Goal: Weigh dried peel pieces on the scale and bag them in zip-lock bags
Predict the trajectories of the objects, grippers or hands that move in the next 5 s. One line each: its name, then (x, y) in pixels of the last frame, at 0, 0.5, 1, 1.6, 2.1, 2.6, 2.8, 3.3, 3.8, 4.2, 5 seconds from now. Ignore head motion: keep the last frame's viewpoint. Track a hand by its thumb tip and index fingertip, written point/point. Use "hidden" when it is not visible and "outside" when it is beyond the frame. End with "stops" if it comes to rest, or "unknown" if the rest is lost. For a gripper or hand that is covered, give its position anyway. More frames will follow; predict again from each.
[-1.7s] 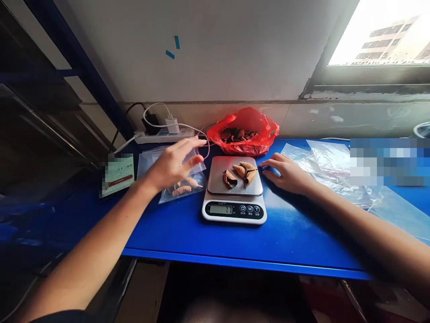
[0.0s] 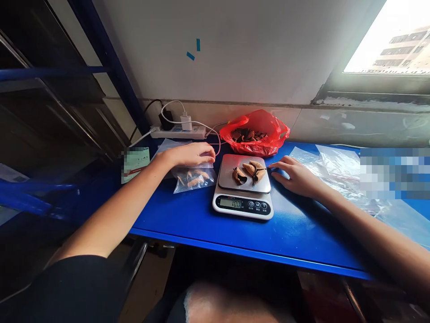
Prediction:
clear zip-lock bag: hidden (246, 210) (202, 207) (200, 194) (203, 194) (204, 191) (199, 185) (207, 184) (231, 192) (240, 188) (231, 213)
tan dried peel pieces: (254, 170) (254, 170) (254, 170) (253, 171) (261, 159) (211, 190) (186, 206) (190, 204) (218, 208) (225, 209) (220, 233)
curled dried peel piece: (239, 176) (239, 176) (239, 176) (239, 176) (239, 176) (239, 176) (240, 177) (241, 157) (238, 209) (247, 206) (241, 231)
left hand: (213, 160)/(213, 161) (260, 226)/(255, 228) (263, 272)/(258, 257) (226, 205)/(222, 143) (229, 195)/(225, 142) (225, 199)/(220, 139) (222, 190)/(209, 132) (237, 190)/(225, 136) (225, 151)/(216, 129) (231, 165)/(230, 165) (231, 164)/(226, 172)
right hand: (274, 175)/(269, 171) (281, 251)/(256, 262) (243, 258)/(233, 254) (255, 181)/(252, 165) (274, 167)/(265, 164) (248, 176)/(240, 152) (238, 183)/(240, 164) (247, 164)/(240, 158) (258, 166)/(259, 175) (276, 163)/(279, 145) (255, 174)/(250, 169)

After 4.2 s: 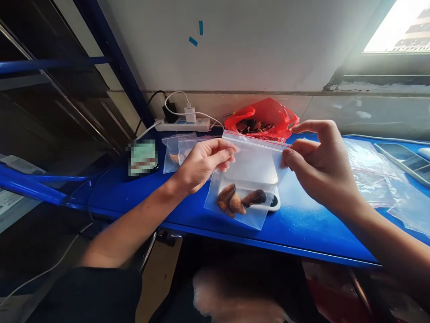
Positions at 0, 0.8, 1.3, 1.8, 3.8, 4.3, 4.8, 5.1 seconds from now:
clear zip-lock bag: (246, 179) (235, 206) (239, 215) (236, 196) (198, 148) stops
tan dried peel pieces: (230, 200) (223, 225) (227, 231) (222, 216) (194, 153) stops
curled dried peel piece: (254, 197) (247, 222) (251, 228) (246, 212) hidden hidden hidden hidden
dark dried peel piece: hidden hidden hidden hidden hidden (255, 112) (247, 152) (238, 151)
left hand: (237, 155)/(236, 155) (237, 155)/(231, 163) (238, 161)/(236, 172) (232, 149)/(226, 161) unknown
right hand: (284, 153)/(288, 133) (262, 165)/(257, 160) (243, 167)/(239, 169) (262, 165)/(261, 169) (249, 121)/(249, 123) (264, 115)/(257, 109) (253, 147)/(245, 150) (270, 127)/(262, 131)

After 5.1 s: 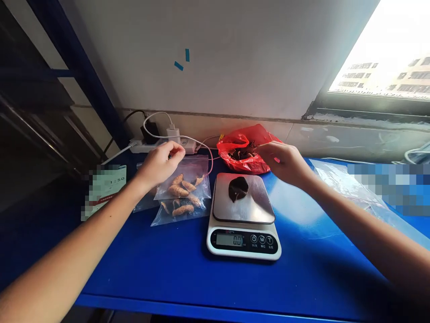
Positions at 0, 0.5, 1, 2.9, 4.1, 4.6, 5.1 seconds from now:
dark peel piece with tan patch: hidden hidden (263, 164) (245, 196) stops
small dried peel piece: hidden hidden hidden (253, 146) (257, 175) (270, 149) hidden
left hand: (186, 151)/(186, 153) (196, 165)/(197, 167) (194, 168)/(195, 169) (195, 171)/(197, 173) unknown
right hand: (263, 156)/(254, 159) (246, 153)/(252, 154) (266, 164)/(259, 164) (258, 150)/(257, 151) (271, 177)/(264, 177) (276, 151)/(275, 150) (241, 148)/(228, 143)

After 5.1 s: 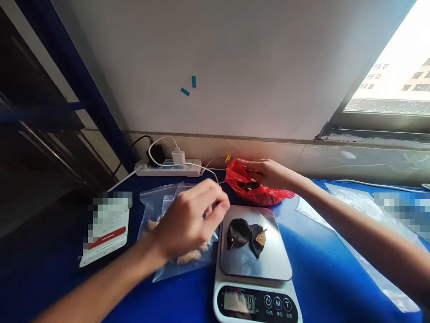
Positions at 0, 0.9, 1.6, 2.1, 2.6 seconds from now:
left hand: (226, 202)/(227, 202) (225, 180)/(221, 178) (227, 181)/(224, 179) (230, 181)/(227, 180) (225, 184)/(223, 185)
right hand: (251, 175)/(237, 169) (260, 177)/(250, 177) (257, 180)/(254, 185) (257, 179)/(256, 182) (261, 184)/(256, 183)

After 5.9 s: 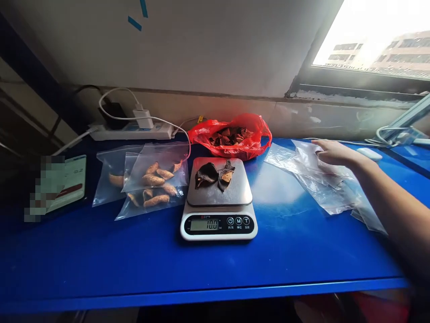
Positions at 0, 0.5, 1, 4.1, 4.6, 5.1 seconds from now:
stack of empty zip-lock bags: (321, 162) (317, 162) (325, 131) (399, 170) (377, 177) (358, 184)
clear zip-lock bag: hidden hidden hidden (382, 221) (318, 292) outside
right hand: (318, 152)/(308, 150) (310, 139)/(305, 138) (358, 115)/(349, 103) unknown

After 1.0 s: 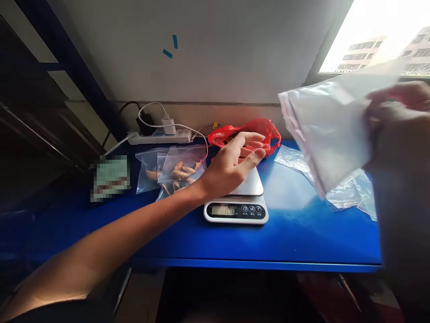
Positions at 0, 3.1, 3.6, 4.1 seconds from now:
stack of empty zip-lock bags: (333, 130) (387, 156) (364, 162) (347, 166)
clear zip-lock bag: hidden (349, 180) (306, 223) (264, 265)
left hand: (266, 151)/(265, 145) (317, 115)/(312, 152) unknown

